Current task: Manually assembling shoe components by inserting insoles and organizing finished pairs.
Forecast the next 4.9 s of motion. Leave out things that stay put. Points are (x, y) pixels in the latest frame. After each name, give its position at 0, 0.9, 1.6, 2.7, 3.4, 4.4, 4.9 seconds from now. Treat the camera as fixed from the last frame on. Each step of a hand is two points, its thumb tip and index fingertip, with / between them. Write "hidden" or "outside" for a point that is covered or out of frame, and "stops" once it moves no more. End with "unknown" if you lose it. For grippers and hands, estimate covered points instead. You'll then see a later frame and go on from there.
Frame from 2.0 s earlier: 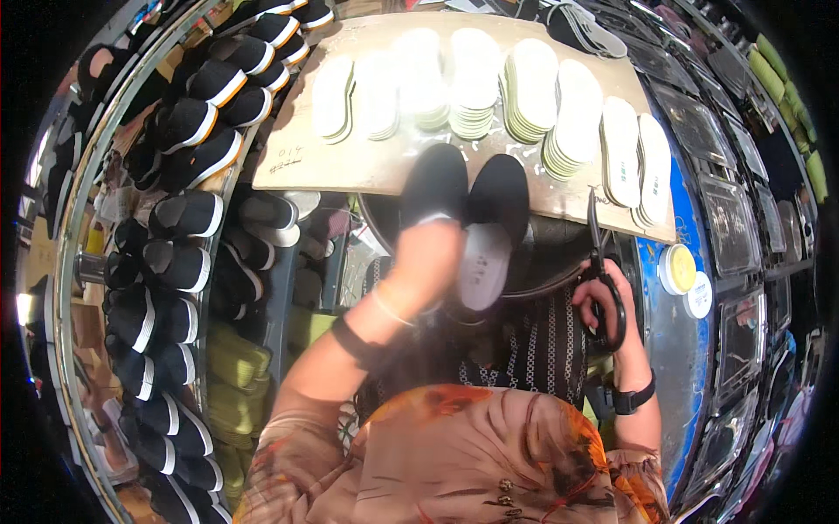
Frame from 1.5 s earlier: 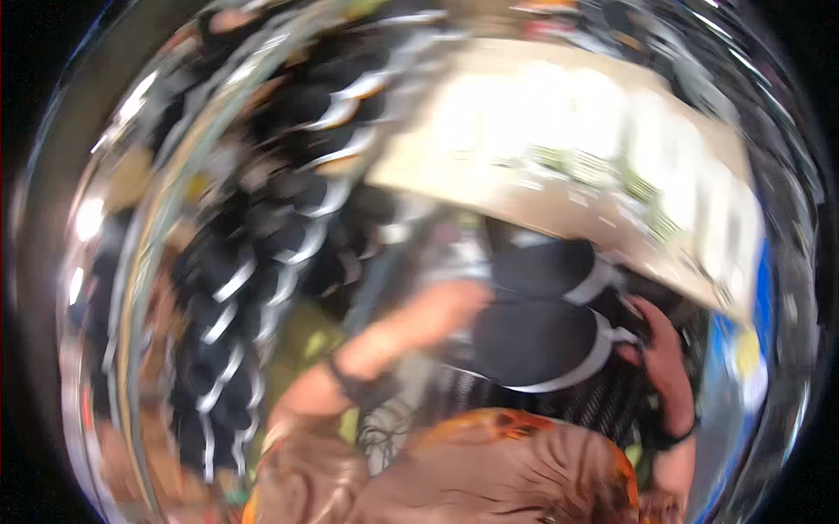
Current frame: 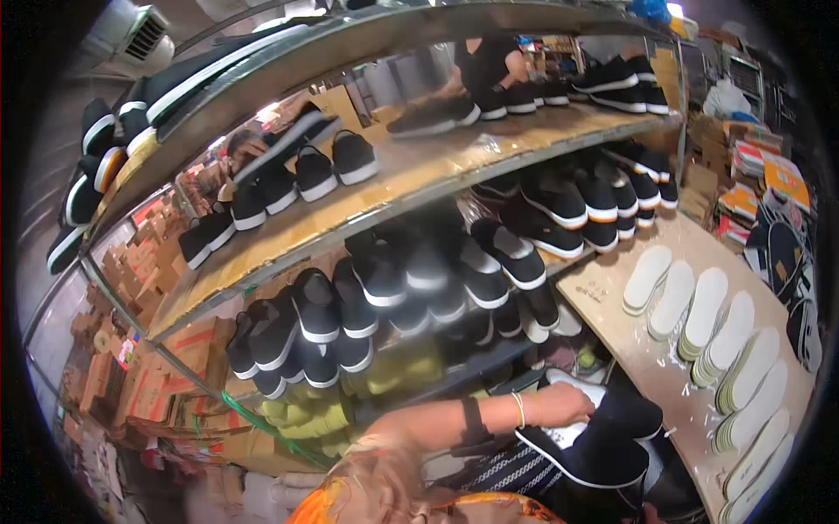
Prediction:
pair of black slip-on shoes: (596, 430) (646, 411) (643, 428) (613, 396) (648, 402) (483, 259) (483, 259)
black slip-on shoe with white sole: hidden (291, 143) (291, 143) hidden hidden hidden (315, 143)
left hand: (585, 423)/(581, 415) (632, 424)/(634, 421) (634, 425)/(633, 425) (612, 414)/(608, 421) (629, 407)/(618, 410) (331, 129)/(333, 119) (328, 117)/(322, 119)
right hand: (632, 518)/(647, 503) (657, 485)/(650, 486) (635, 495)/(642, 489) (616, 515)/(649, 493) (622, 518)/(643, 499) (657, 470)/(661, 456) (641, 473)/(649, 459)

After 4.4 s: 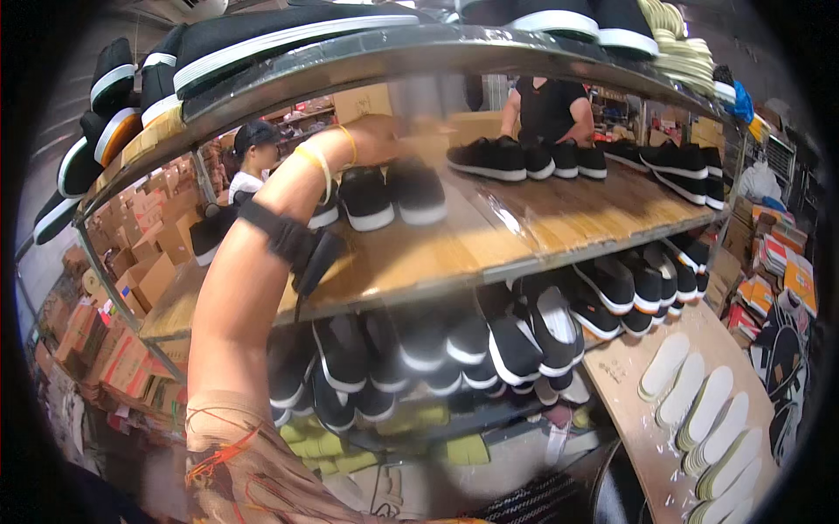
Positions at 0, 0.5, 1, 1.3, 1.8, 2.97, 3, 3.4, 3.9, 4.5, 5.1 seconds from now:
black-handled scissors: hidden hidden hidden outside outside hidden hidden hidden outside (675, 482) (663, 490)
black slip-on shoe with white sole: hidden (367, 153) (359, 155) (387, 113) (478, 142) outside outside outside outside outside outside
black slip-on shoe with white sole: hidden hidden hidden (364, 156) (417, 186) (649, 497) (651, 501) (632, 523) (618, 502) stops
left hand: (405, 154)/(406, 140) (388, 127)/(379, 126) (365, 133)/(355, 133) (374, 108)/(364, 120) (456, 116)/(419, 125) (614, 518)/(634, 516) (616, 522)/(635, 520) (642, 504)/(645, 495) (629, 500)/(624, 490) (658, 481)/(664, 460) (662, 469)/(661, 465)

